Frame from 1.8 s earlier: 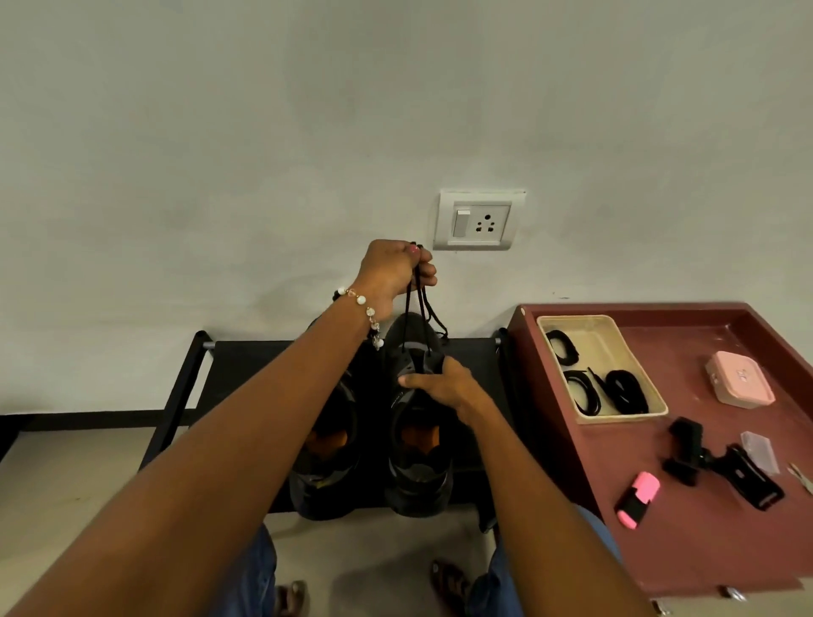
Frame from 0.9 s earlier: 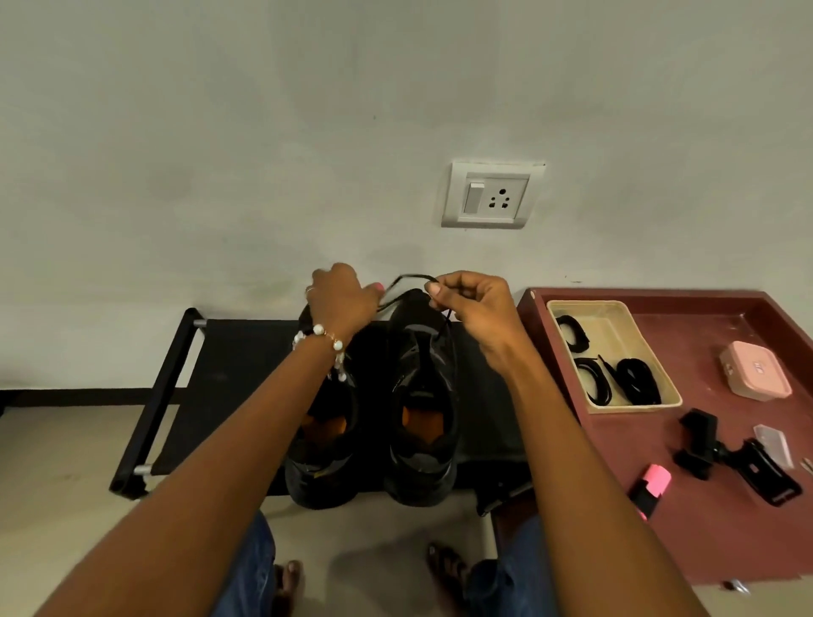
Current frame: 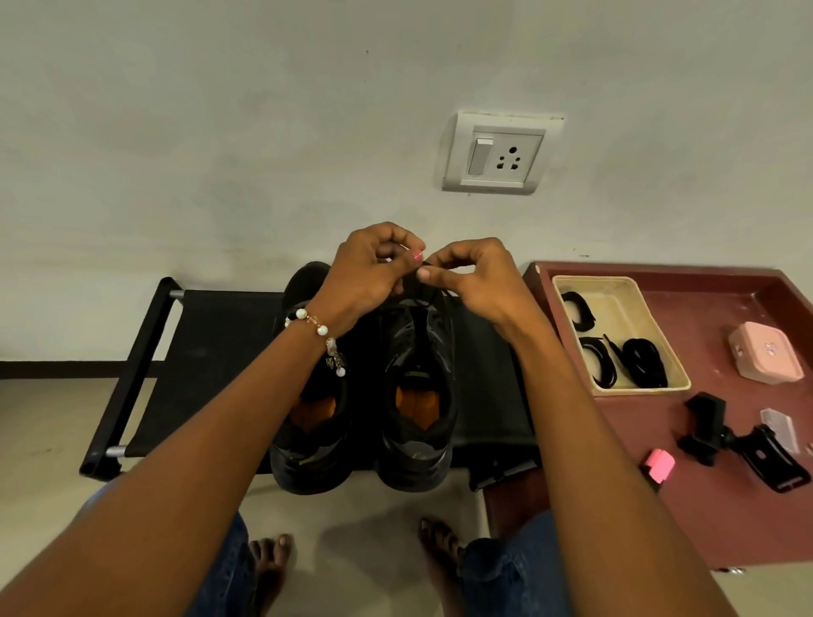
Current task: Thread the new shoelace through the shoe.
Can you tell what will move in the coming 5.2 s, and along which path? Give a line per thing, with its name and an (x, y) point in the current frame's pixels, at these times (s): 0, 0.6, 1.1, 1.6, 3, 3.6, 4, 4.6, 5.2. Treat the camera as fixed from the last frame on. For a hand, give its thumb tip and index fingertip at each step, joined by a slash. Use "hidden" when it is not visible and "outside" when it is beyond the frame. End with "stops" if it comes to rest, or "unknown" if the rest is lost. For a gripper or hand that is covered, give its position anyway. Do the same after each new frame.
black shoelace: (422, 267) (443, 293) (438, 292) (418, 303) (402, 310) (405, 306) (378, 268) (396, 298) (391, 297)
left hand: (419, 253)/(420, 251) (395, 282)/(404, 280) (410, 285)/(406, 290) (411, 294)/(404, 299) (396, 310)/(397, 310) (394, 304)/(386, 326) (348, 227)/(356, 228) (392, 312)/(378, 326) (410, 282)/(406, 286)
right hand: (415, 273)/(421, 268) (482, 293)/(498, 278) (450, 288)/(449, 291) (428, 301)/(427, 302) (418, 315)/(415, 321) (414, 322)/(404, 321) (427, 345)/(453, 330) (423, 350)/(453, 343) (422, 350)/(451, 343)

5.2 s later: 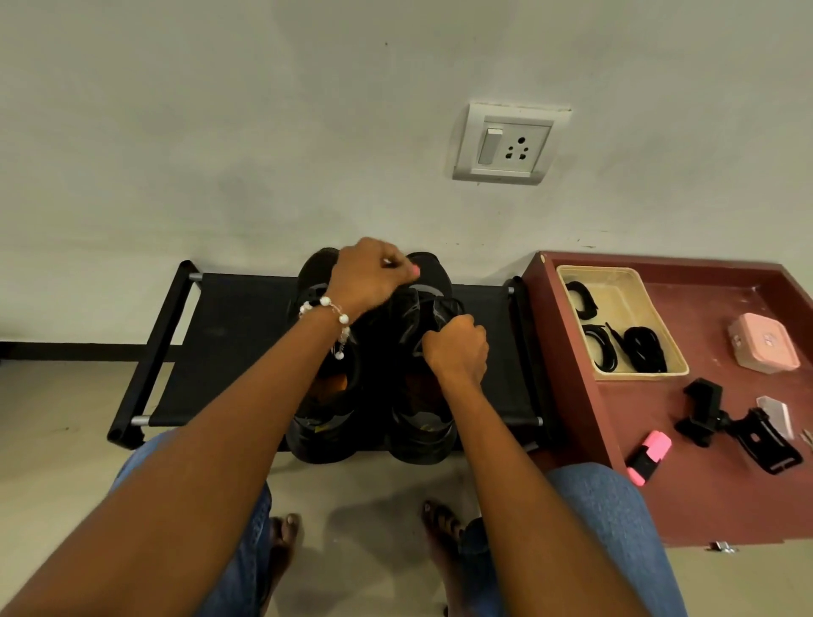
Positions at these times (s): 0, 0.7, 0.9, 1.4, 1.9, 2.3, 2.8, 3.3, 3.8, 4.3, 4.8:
black shoelace: (401, 280) (383, 241) (386, 248) (399, 272) (406, 270) (378, 225) (377, 249) (380, 257) (387, 210) (351, 221) (405, 198)
left hand: (420, 266)/(415, 269) (365, 199)/(374, 204) (373, 203)/(377, 212) (383, 285)/(378, 274) (398, 266)/(381, 291) (360, 164)/(365, 167) (375, 209)/(391, 191) (382, 214)/(401, 173) (346, 191)/(347, 189) (341, 152)/(360, 159) (372, 171)/(368, 151)
right hand: (429, 332)/(457, 327) (426, 333)/(460, 326) (426, 333)/(459, 327) (427, 333)/(457, 326) (427, 333)/(459, 326) (426, 337)/(452, 330) (411, 278)/(423, 233) (390, 250)/(399, 209) (427, 217)/(418, 226) (424, 261)/(414, 249) (432, 226)/(422, 232)

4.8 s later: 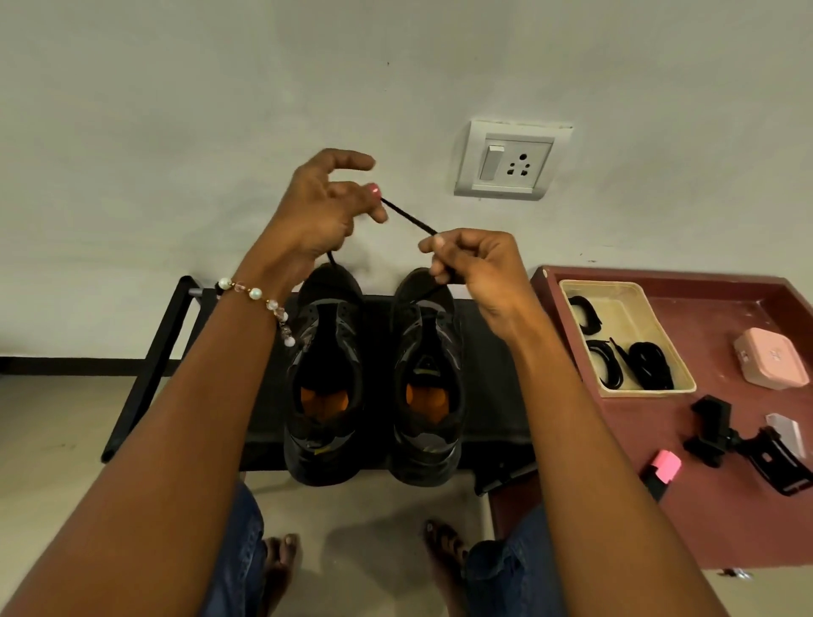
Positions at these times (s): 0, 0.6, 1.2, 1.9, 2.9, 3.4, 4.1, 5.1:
black shoelace: (406, 215) (438, 268) (434, 305) (437, 319) (447, 322) (443, 324) (459, 308) (457, 295)
left hand: (374, 188)/(370, 169) (432, 272)/(441, 229) (431, 290)/(438, 263) (432, 313)/(432, 314) (442, 327)/(432, 327) (430, 324)/(423, 320) (444, 320)/(429, 312) (430, 348)/(391, 326)
right hand: (434, 242)/(425, 249) (447, 250)/(446, 271) (441, 301)/(443, 308) (425, 351)/(443, 342) (459, 326)/(448, 326) (444, 318)/(446, 323) (479, 294)/(472, 307) (466, 283)/(461, 291)

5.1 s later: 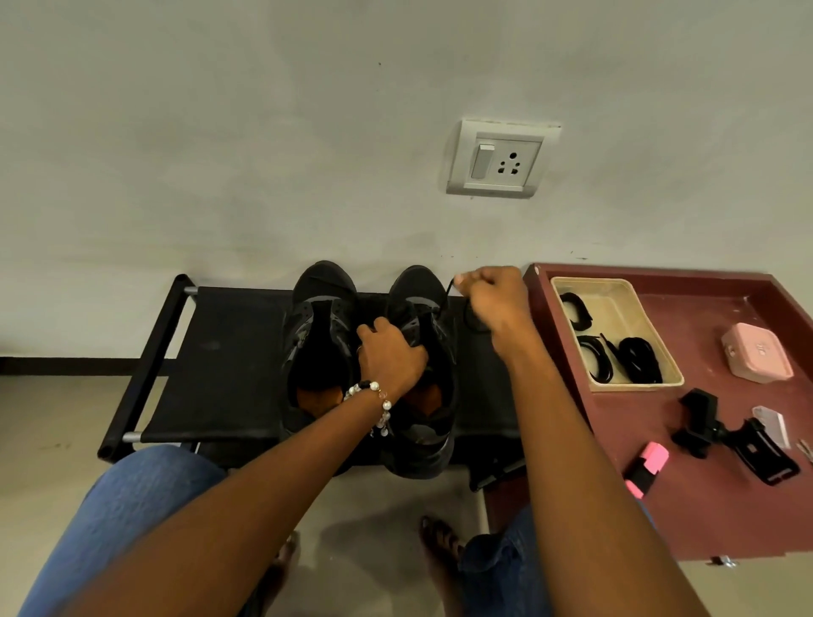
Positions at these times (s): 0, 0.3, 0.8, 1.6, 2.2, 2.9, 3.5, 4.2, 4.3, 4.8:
black shoelace: (450, 291) (482, 291) (483, 294) (478, 282) (478, 336) (419, 322) (418, 320) (415, 318) (414, 317) (403, 306)
left hand: (423, 344)/(385, 323) (422, 344)/(387, 322) (424, 344)/(372, 302) (415, 348)/(368, 303) (430, 336)/(405, 318) (416, 317)/(410, 308) (421, 321)/(421, 325) (403, 301)/(391, 317) (392, 295)/(383, 313) (386, 227)/(390, 236)
right hand: (458, 280)/(453, 288) (522, 225)/(522, 228) (472, 273)/(473, 287) (507, 264)/(494, 275) (478, 300)/(460, 292) (427, 321)/(422, 326) (424, 323)/(416, 330) (421, 324)/(418, 319) (428, 331)/(433, 313) (439, 349)/(461, 343)

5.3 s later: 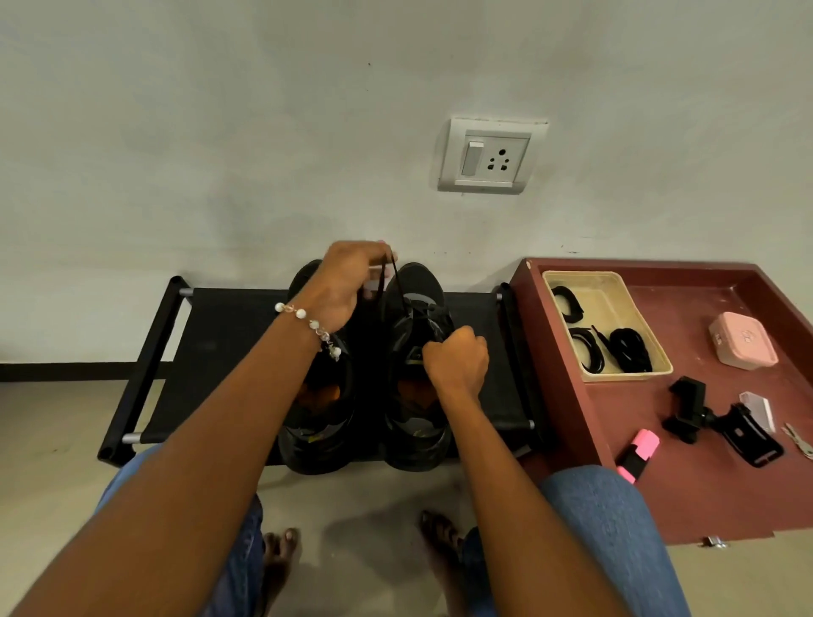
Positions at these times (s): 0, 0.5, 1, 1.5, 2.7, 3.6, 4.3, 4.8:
black shoelace: (394, 276) (407, 313) (385, 279) (397, 308) (384, 255) (443, 284) (431, 299) (436, 300)
left hand: (386, 250)/(394, 259) (408, 311)/(404, 299) (371, 256)/(379, 255) (390, 282)/(369, 290) (379, 200)/(390, 214) (416, 266)/(413, 246) (415, 290)/(411, 266) (434, 298)/(435, 284)
right hand: (433, 347)/(453, 341) (433, 346)/(452, 340) (424, 348)/(439, 343) (426, 348)/(439, 343) (414, 321)/(417, 318) (446, 264)/(440, 288) (450, 294)/(439, 293) (432, 285)/(442, 298)

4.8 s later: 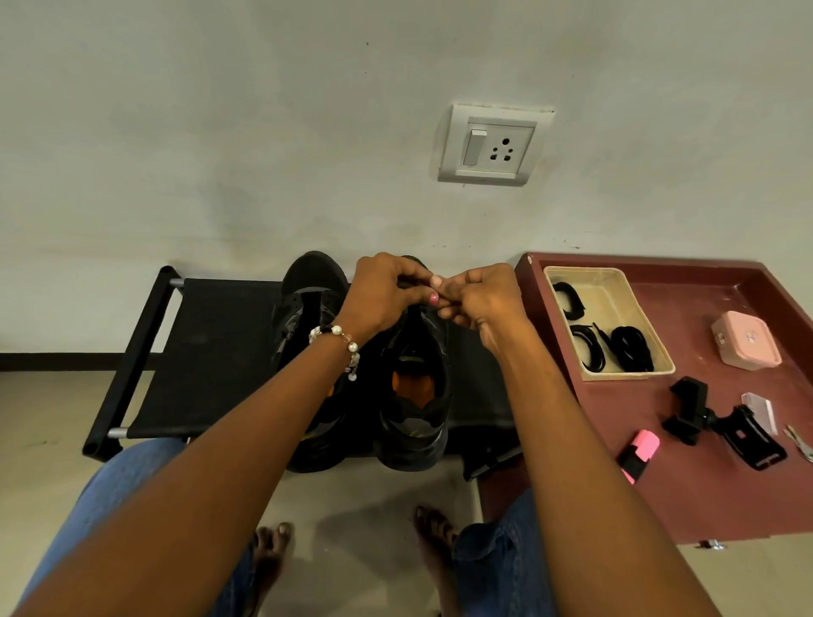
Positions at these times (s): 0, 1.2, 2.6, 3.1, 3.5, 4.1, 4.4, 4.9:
black shoelace: (434, 295) (428, 323) (444, 290) (444, 298) (443, 270) (428, 316) (438, 305) (466, 290)
left hand: (432, 293)/(433, 278) (423, 317)/(411, 311) (433, 328)/(415, 303) (415, 348)/(368, 328) (417, 346)/(360, 320) (409, 342)/(378, 315) (405, 344)/(375, 316) (418, 336)/(389, 302)
right hand: (430, 279)/(440, 293) (433, 343)/(438, 335) (464, 268)/(458, 292) (439, 290)/(448, 297) (453, 247)/(449, 248) (430, 317)/(442, 323) (448, 300)/(445, 299) (477, 283)/(469, 261)

